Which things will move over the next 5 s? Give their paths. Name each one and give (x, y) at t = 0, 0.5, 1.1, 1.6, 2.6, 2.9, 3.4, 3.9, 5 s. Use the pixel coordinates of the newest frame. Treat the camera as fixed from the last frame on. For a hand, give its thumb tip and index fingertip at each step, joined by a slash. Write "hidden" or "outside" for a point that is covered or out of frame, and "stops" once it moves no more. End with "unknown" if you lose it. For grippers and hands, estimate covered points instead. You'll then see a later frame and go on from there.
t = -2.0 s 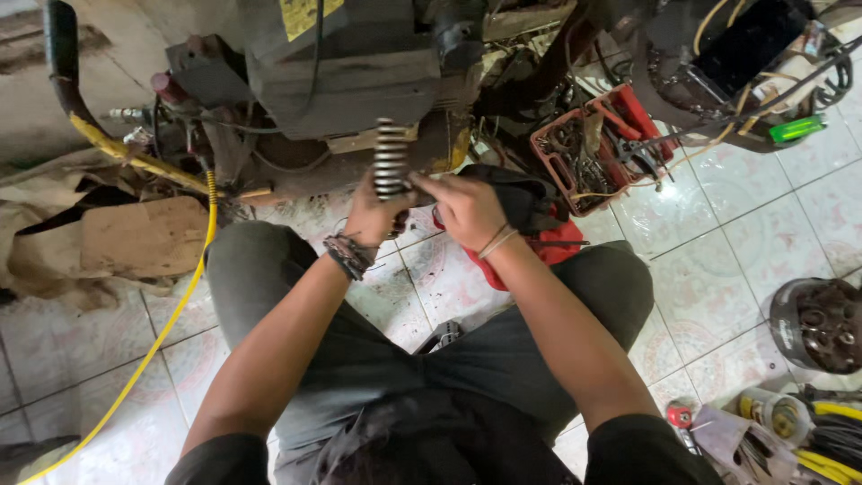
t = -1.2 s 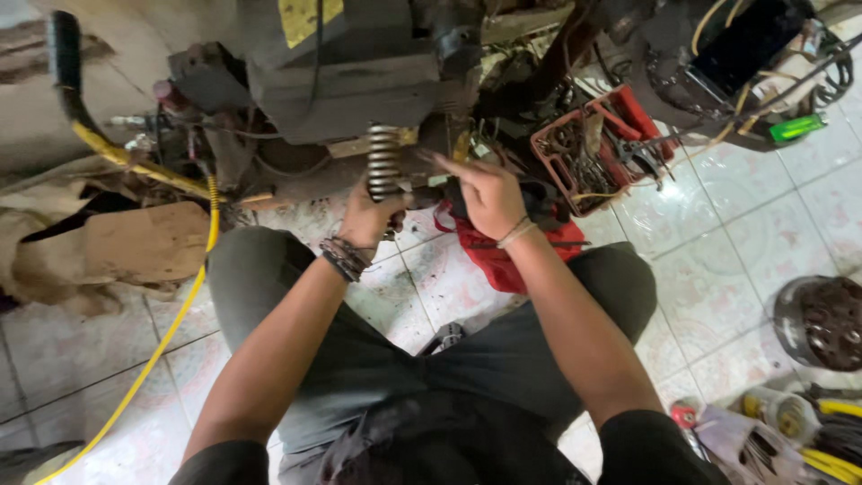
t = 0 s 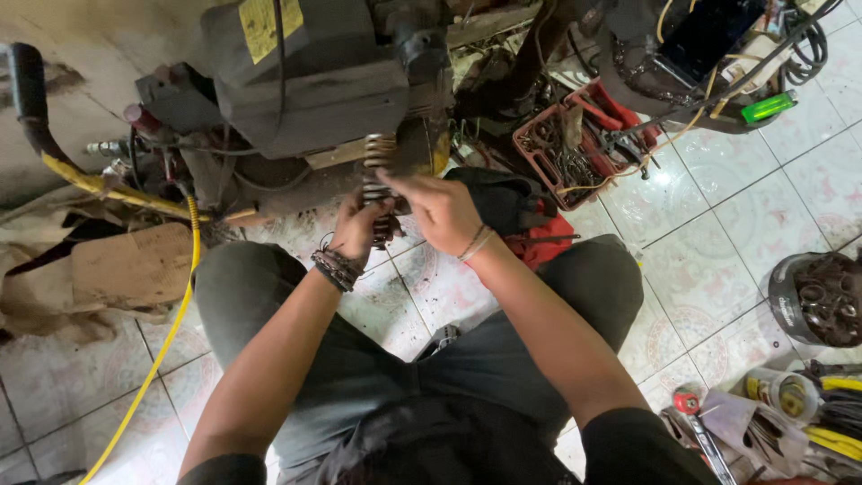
left hand: (392, 200)/(392, 190) (390, 209)/(387, 207) (393, 204)/(383, 187) (391, 200)/(387, 189) (379, 193)/(376, 180) (391, 205)/(376, 181) (380, 198)/(379, 177) (392, 214)/(385, 185) (385, 211)/(378, 187)
right hand: (416, 192)/(382, 179) (429, 195)/(395, 183) (412, 200)/(383, 186) (436, 188)/(404, 178) (430, 200)/(410, 192) (419, 201)/(395, 187) (434, 185)/(405, 170) (411, 202)/(380, 189) (420, 196)/(393, 186)

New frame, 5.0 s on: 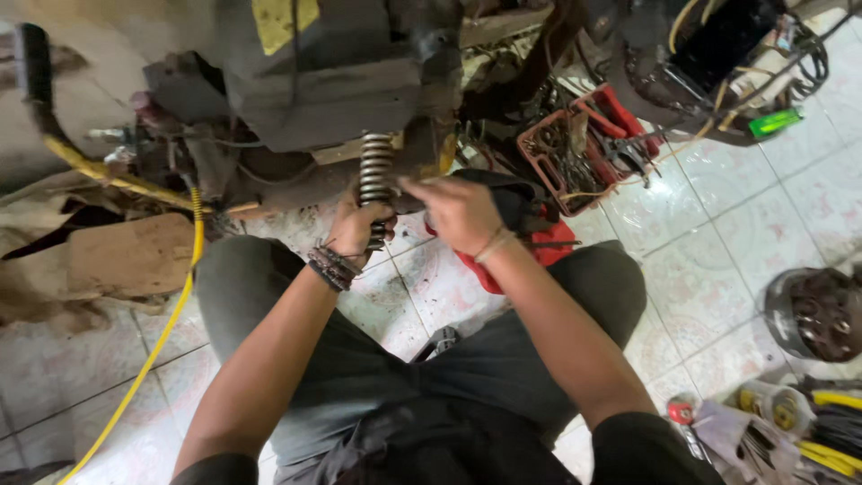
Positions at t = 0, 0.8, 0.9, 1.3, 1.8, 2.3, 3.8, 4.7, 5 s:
metal coil spring: (376, 189) (384, 191) (383, 192) (388, 199) (390, 201) (380, 193) (385, 186) (389, 185) (399, 186)
left hand: (391, 210)/(385, 186) (396, 213)/(400, 194) (396, 216)/(397, 191) (402, 221)/(410, 211) (404, 223)/(410, 213) (394, 215)/(395, 196) (390, 202)/(394, 181) (401, 207)/(390, 183) (403, 205)/(404, 189)
right hand: (427, 196)/(401, 185) (422, 203)/(392, 195) (420, 206)/(394, 199) (412, 210)/(386, 203) (410, 212)/(386, 205) (415, 211)/(392, 203) (433, 200)/(407, 192) (421, 201)/(387, 189) (418, 195)/(388, 184)

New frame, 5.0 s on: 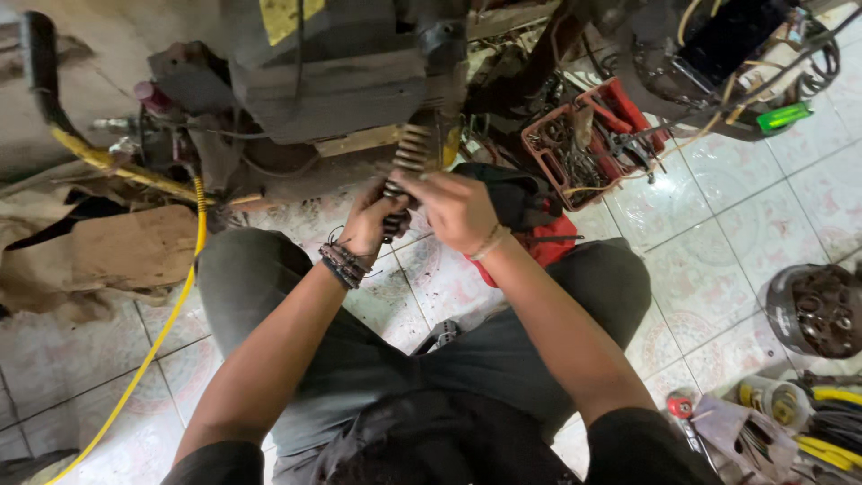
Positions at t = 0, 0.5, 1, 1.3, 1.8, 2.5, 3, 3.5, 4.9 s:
metal coil spring: (403, 179) (385, 177) (392, 181) (392, 183) (388, 184) (389, 182) (383, 174) (393, 176) (381, 173)
left hand: (406, 198)/(408, 182) (402, 196)/(391, 182) (406, 200)/(398, 188) (406, 206)/(401, 194) (404, 210)/(402, 205) (403, 201)/(400, 197) (399, 195)/(387, 184) (412, 198)/(406, 191) (394, 199)/(391, 184)
right hand: (422, 188)/(392, 176) (457, 192)/(430, 181) (419, 195)/(383, 182) (423, 198)/(391, 189) (426, 199)/(396, 192) (440, 196)/(412, 185) (425, 196)/(391, 182) (434, 194)/(405, 178) (454, 188)/(427, 176)

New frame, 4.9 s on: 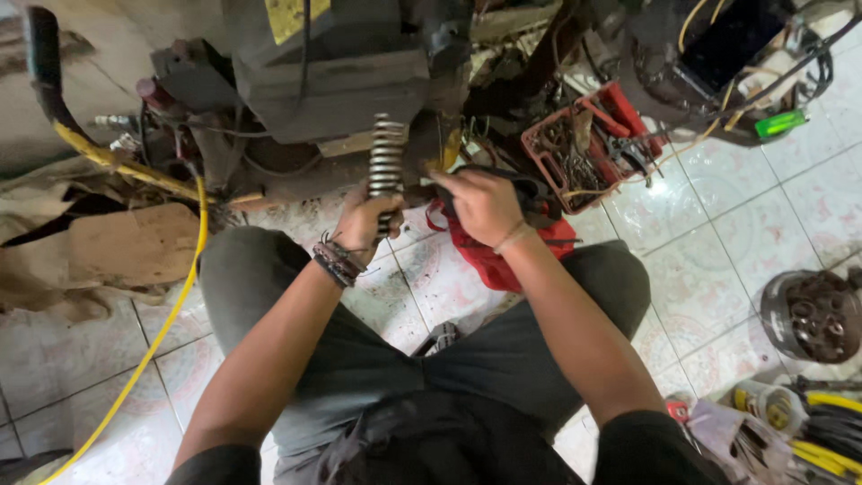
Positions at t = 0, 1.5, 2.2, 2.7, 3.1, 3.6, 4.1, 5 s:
metal coil spring: (385, 174) (397, 180) (401, 183) (402, 181) (394, 179) (400, 183) (399, 181) (392, 175)
left hand: (397, 200)/(395, 186) (417, 205)/(408, 188) (412, 210)/(406, 196) (415, 211)/(411, 199) (410, 203)/(411, 193) (415, 210)/(406, 196) (413, 207)/(410, 193) (406, 200)/(401, 185)
right hand: (457, 190)/(431, 178) (444, 194)/(414, 178) (427, 191)/(394, 181) (432, 194)/(403, 185) (439, 192)/(404, 175) (447, 192)/(419, 184) (438, 193)/(407, 179) (466, 188)/(441, 176)

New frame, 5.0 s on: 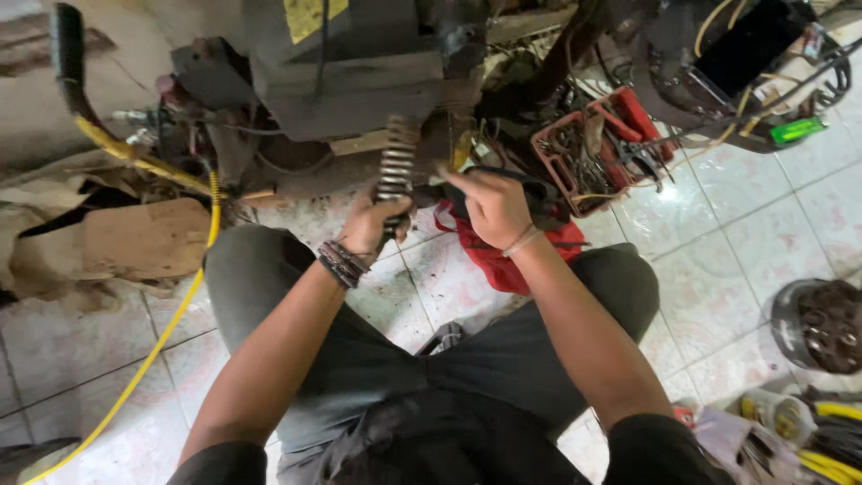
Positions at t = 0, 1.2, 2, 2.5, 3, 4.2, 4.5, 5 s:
dark piece of sandpaper: (430, 194) (420, 196) (415, 187) (426, 193) (411, 193) (414, 193) (417, 195) (423, 199)
right hand: (469, 189)/(444, 177) (444, 193)/(413, 175) (432, 198)/(404, 184) (461, 192)/(429, 177) (435, 199)/(405, 182) (433, 200)/(402, 187) (431, 201)/(398, 186) (451, 197)/(421, 181)

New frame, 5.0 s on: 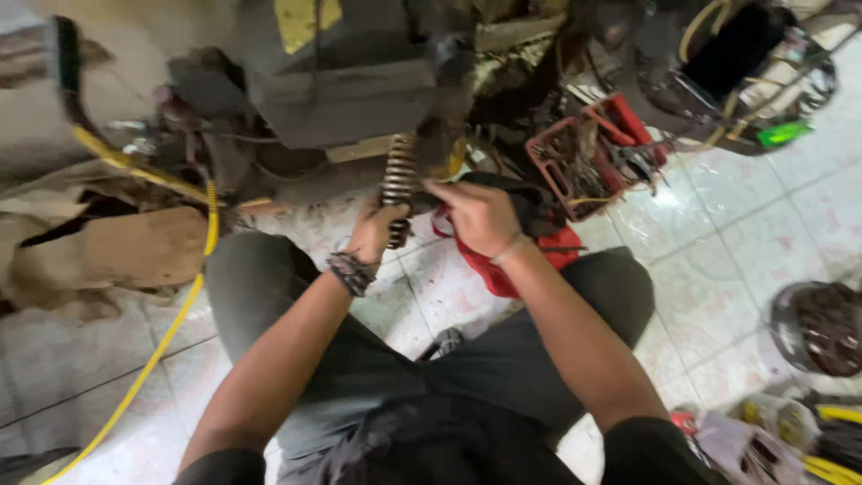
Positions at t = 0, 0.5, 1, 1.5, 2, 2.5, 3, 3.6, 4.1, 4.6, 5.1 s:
left hand: (409, 207)/(406, 200) (420, 198)/(416, 192) (411, 200)/(400, 189) (418, 201)/(406, 183) (409, 202)/(397, 180) (415, 202)/(397, 183) (420, 194)/(413, 180) (418, 200)/(411, 183) (423, 205)/(409, 185) (414, 205)/(405, 185) (411, 207)/(406, 195)
right hand: (453, 199)/(422, 183) (447, 202)/(419, 184) (445, 196)/(420, 182) (448, 192)/(420, 178) (448, 194)/(425, 185) (461, 195)/(431, 180) (443, 198)/(417, 185) (441, 206)/(414, 191) (454, 201)/(428, 185) (469, 197)/(443, 181) (445, 199)/(418, 184)

